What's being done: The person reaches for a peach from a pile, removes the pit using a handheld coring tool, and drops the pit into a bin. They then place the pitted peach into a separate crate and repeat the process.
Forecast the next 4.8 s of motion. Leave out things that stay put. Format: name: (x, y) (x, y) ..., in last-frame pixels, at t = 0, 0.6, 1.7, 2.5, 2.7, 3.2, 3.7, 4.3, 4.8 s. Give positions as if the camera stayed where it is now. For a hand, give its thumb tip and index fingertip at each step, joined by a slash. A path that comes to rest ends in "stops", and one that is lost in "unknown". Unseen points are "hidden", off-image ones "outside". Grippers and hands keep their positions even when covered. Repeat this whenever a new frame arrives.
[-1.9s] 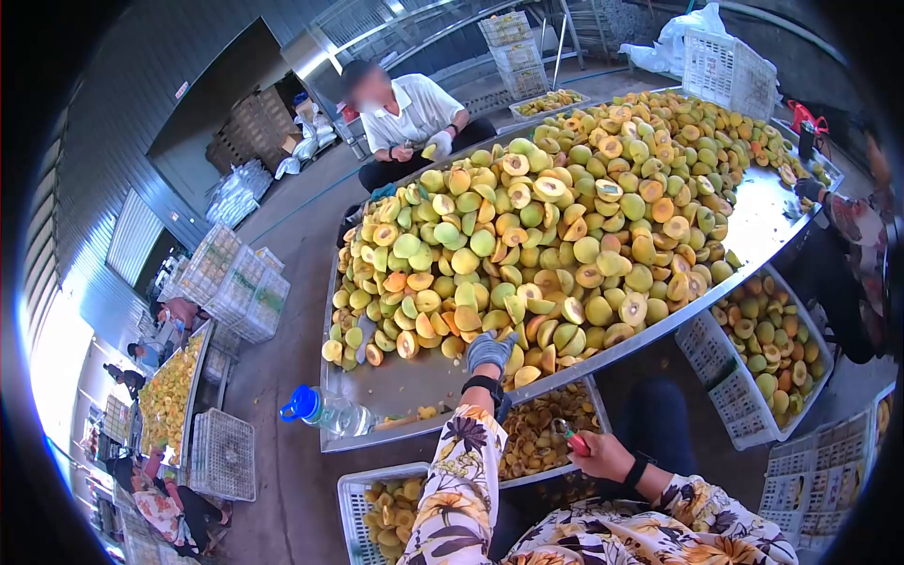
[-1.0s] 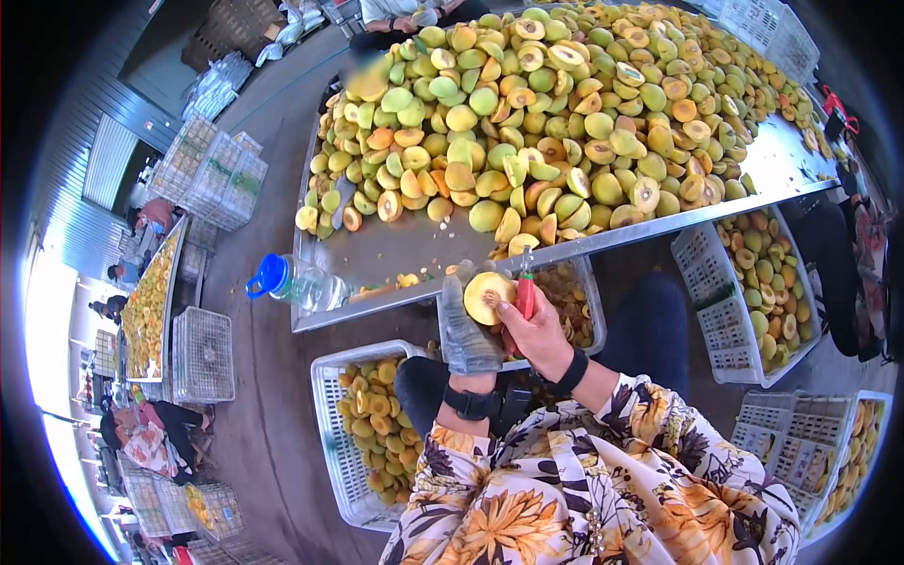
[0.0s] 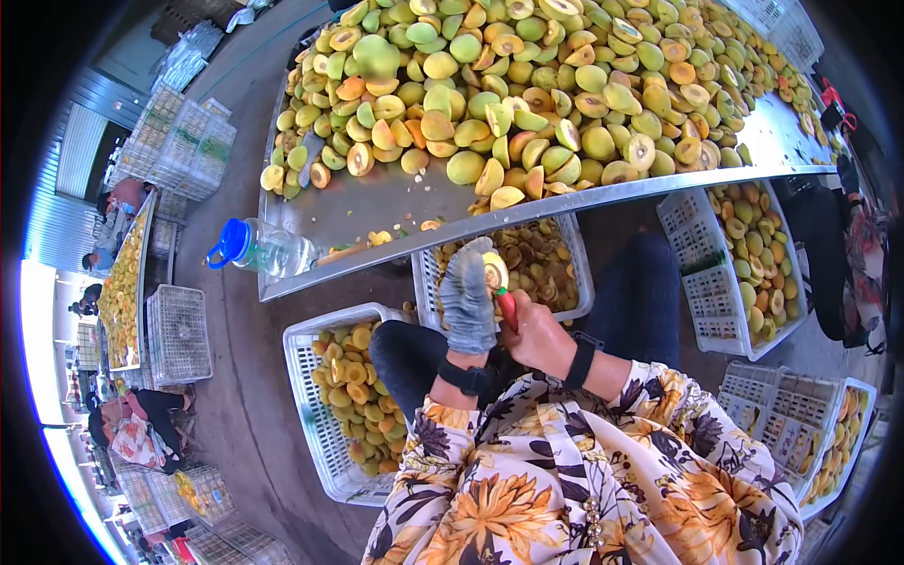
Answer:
red-handled coring tool: (504, 301) (495, 272) (508, 283) (493, 320) (509, 279) (502, 301) (491, 322) (485, 319) (489, 327)
yellow peach half: (493, 273) (455, 283) (468, 276) (481, 290) (459, 291) (478, 289) (469, 305) (472, 294) (476, 304)
peach pit with yellow flesh: (455, 279) (457, 286) (468, 274) (460, 286) (458, 290) (480, 284) (470, 304) hidden hidden
left hand: (469, 259)/(483, 243) (436, 256)/(448, 246) (419, 252)/(461, 243) (451, 259)/(471, 254) (414, 257)/(454, 254) (435, 261)/(465, 257) (459, 252)/(472, 259) (458, 262)/(459, 260) (467, 269)/(476, 276)
right hand: (508, 324)/(514, 306) (483, 296)/(494, 274) (502, 305)/(512, 284) (491, 333)/(500, 313) (503, 302)/(517, 296) (508, 317)/(511, 306) (496, 339)/(498, 327) (489, 344)/(492, 337) (495, 360)/(494, 357)

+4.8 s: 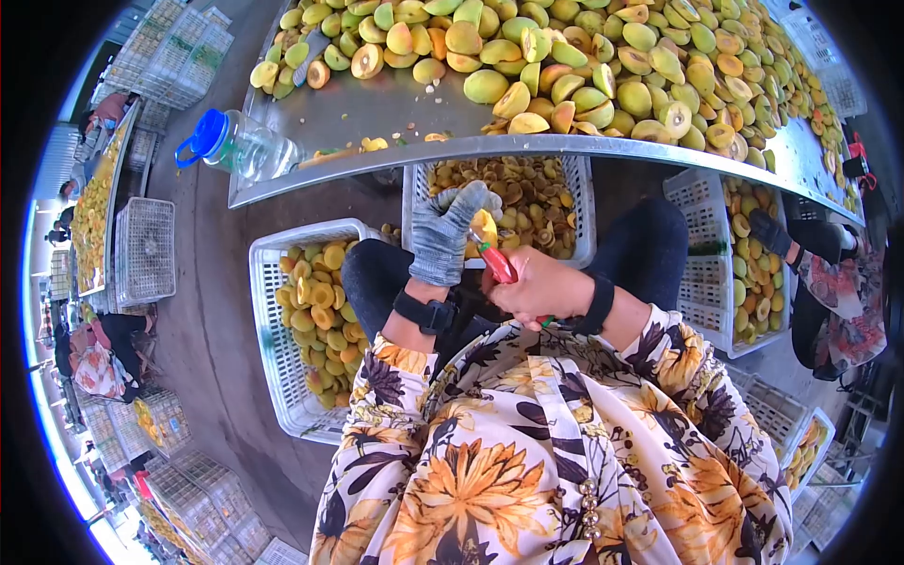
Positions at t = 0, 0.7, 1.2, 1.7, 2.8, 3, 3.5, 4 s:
red-handled coring tool: (494, 260) (500, 253) (528, 238) (547, 251) (548, 210) (558, 193) (539, 200) (544, 219)
yellow peach half: hidden hidden hidden hidden (517, 197) (508, 199) (503, 225) (510, 225)
peach pit with yellow flesh: hidden (481, 219) (505, 226) (533, 226) hidden hidden hidden hidden
left hand: (481, 189)/(488, 199) (451, 177)/(480, 194) (337, 249)/(325, 243) (544, 96)/(489, 71) (530, 204)/(510, 169) (539, 220)/(502, 159) (462, 185)/(497, 186) (500, 229)/(503, 193)
right hand: (495, 300)/(494, 296) (490, 296)/(481, 289) (535, 251)/(542, 237) (537, 274)/(549, 272) (529, 232)/(531, 235) (548, 204)/(539, 215) (520, 222)/(525, 215) (518, 233)/(521, 223)

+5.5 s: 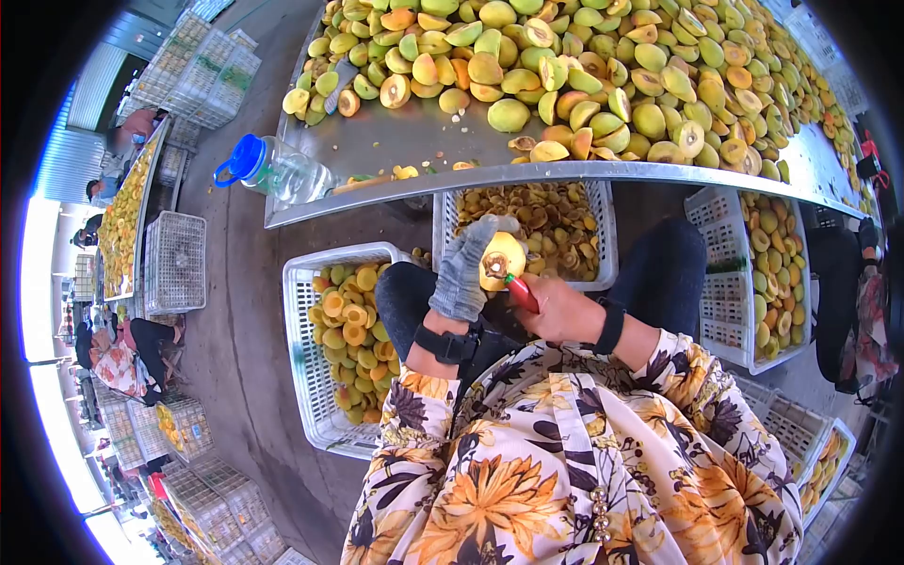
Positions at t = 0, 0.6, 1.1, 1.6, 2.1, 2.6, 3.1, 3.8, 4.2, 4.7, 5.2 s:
red-handled coring tool: (517, 288) (504, 290) (541, 271) (564, 279) (582, 226) (563, 247) (535, 258) (528, 262) (527, 270) (527, 272) (521, 278)
yellow peach half: (501, 261) (501, 256) (383, 285) hidden hidden hidden hidden hidden hidden hidden hidden
yellow peach half: hidden hidden hidden hidden (509, 142) (550, 209) (525, 229) (523, 230) (523, 236) stops
left hand: (487, 225)/(509, 229) (479, 220)/(493, 224) (388, 273)/(368, 256) (534, 120)/(496, 96) (507, 156)/(503, 121) (539, 197)/(538, 180) (516, 200)/(520, 189) (513, 207)/(505, 189) (522, 215)/(492, 185) (509, 217)/(511, 205) (512, 218)/(509, 205)
right hand: (520, 313)/(522, 302) (499, 328)/(495, 323) (554, 286)/(556, 271) (556, 306)/(571, 282) (576, 246)/(585, 229) (556, 268)/(568, 257) (540, 279)/(544, 264) (530, 285)/(530, 272) (530, 295)/(531, 294) (519, 310)/(513, 308) (512, 312)/(502, 311)

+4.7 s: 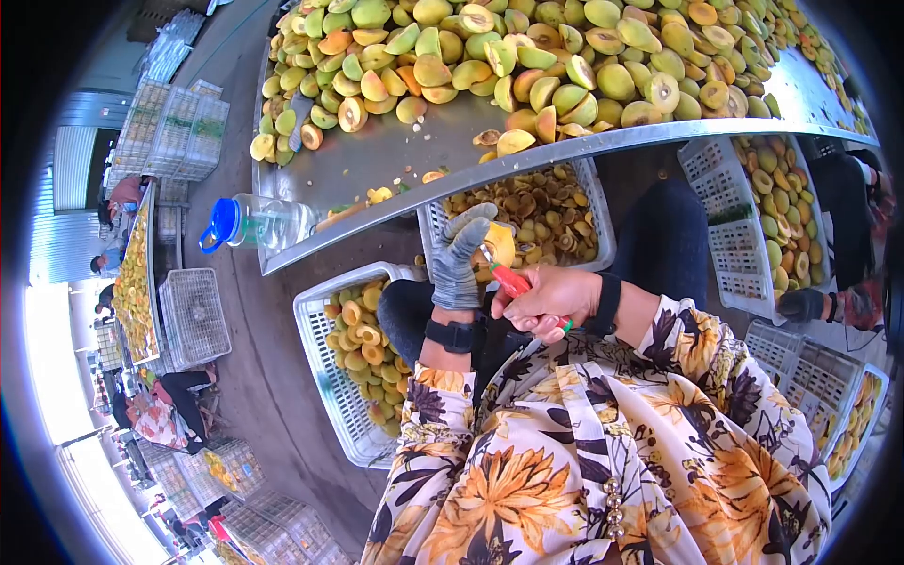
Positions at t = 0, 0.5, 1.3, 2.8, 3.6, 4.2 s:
red-handled coring tool: (507, 278) (503, 285) (522, 263) (539, 228) (520, 233) (518, 279)
yellow peach half: (499, 244) (497, 246) (374, 308) hidden hidden hidden
yellow peach half: hidden hidden hidden (499, 248) (481, 243) (501, 254)
left hand: (479, 225)/(482, 210) (484, 225)/(479, 210) (385, 301)/(366, 288) (474, 210)/(500, 222) (451, 219)/(460, 209) (471, 211)/(497, 209)
right hand: (505, 319)/(500, 317) (500, 321)/(490, 321) (533, 276)/(539, 268) (523, 264)/(531, 245) (509, 259)/(524, 234) (521, 301)/(526, 286)

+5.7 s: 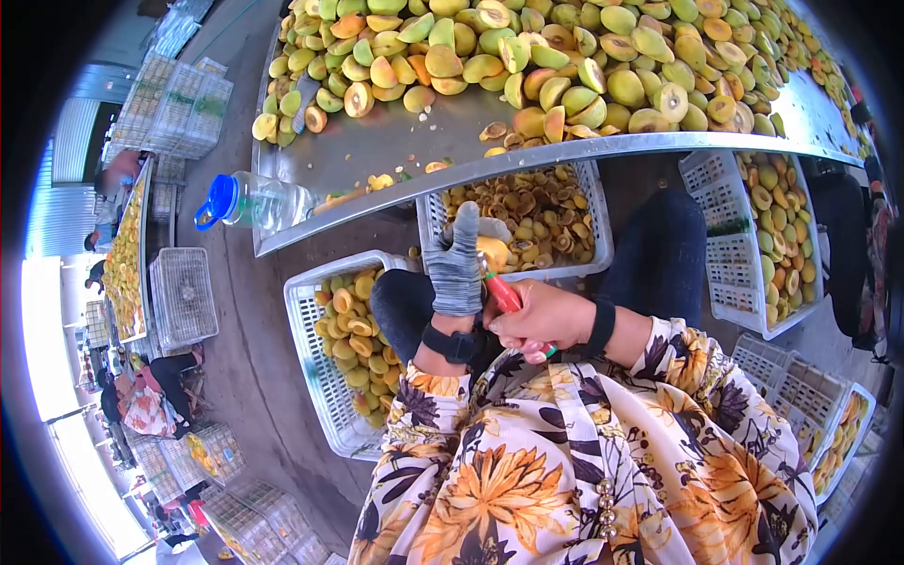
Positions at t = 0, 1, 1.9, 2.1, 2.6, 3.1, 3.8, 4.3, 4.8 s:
red-handled coring tool: (500, 290) (535, 240) (577, 210) (542, 189) (519, 218) (528, 207) (510, 266) stops
yellow peach half: (492, 254) (369, 314) hidden hidden hidden hidden hidden hidden hidden
yellow peach half: hidden hidden (437, 111) (437, 169) (495, 241) (493, 238) (484, 251) (488, 246) (491, 246)
yellow peach half: hidden hidden (400, 97) (403, 135) (356, 135) stops
left hand: (474, 211)/(457, 199) (365, 281)/(358, 281) (431, 101)/(433, 97) (405, 136)/(447, 143) (462, 212)/(502, 217) (456, 226)/(485, 218) (440, 221)/(457, 208) (434, 212)/(487, 214) (437, 213)/(488, 213)
right hand: (494, 326)/(488, 324) (524, 265)/(543, 239) (564, 236)/(567, 221) (529, 216)/(535, 196) (512, 247)/(513, 211) (501, 239)/(507, 227) (510, 293)/(517, 267) (519, 290)/(528, 273) (517, 295)/(525, 274)

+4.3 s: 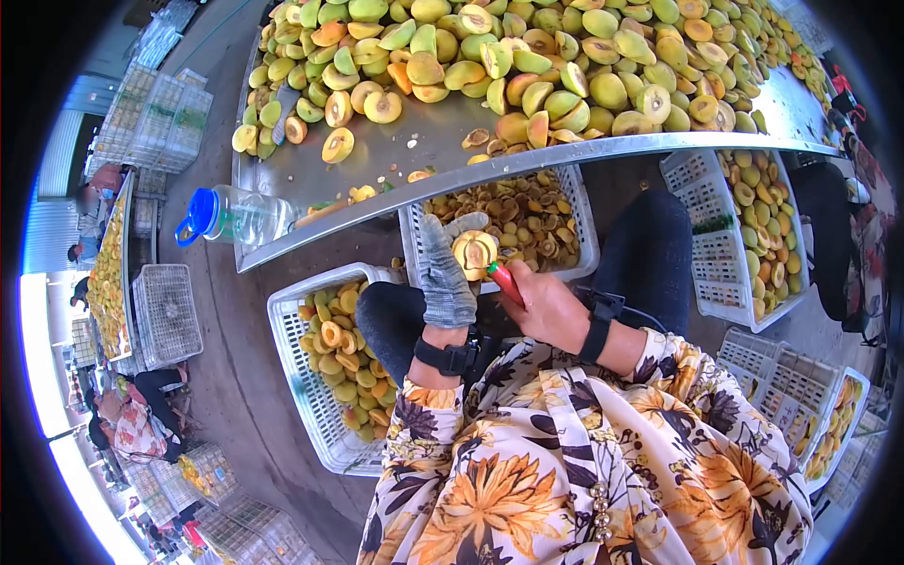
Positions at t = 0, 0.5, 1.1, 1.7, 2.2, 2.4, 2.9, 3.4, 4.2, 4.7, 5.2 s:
red-handled coring tool: (501, 278) (503, 278) (492, 271) (486, 254) (497, 273) (500, 275) (507, 291) (503, 270) (495, 283) (495, 286) (488, 280)
yellow peach half: (475, 254) (478, 254) (464, 253) (480, 275) (465, 257) (473, 254) (481, 267) (484, 246) (476, 258) (472, 265) (473, 245)
left hand: (420, 222)/(473, 222) (423, 222)/(474, 221) (419, 213)/(462, 214) (451, 233)/(474, 237) (422, 216)/(470, 222) (423, 220)/(472, 221) (465, 212)/(489, 233) (448, 213)/(454, 201) (456, 214)/(476, 219) (459, 207)/(469, 207) (448, 208)/(443, 197)
right hand: (508, 298)/(516, 280) (506, 303)/(513, 282) (493, 298)/(497, 279) (496, 271)/(494, 254) (491, 301)/(500, 284) (501, 298)/(511, 284) (516, 311)/(517, 297) (504, 294)/(509, 280) (497, 311)/(497, 304) (507, 308)/(505, 294) (490, 320)/(487, 312)

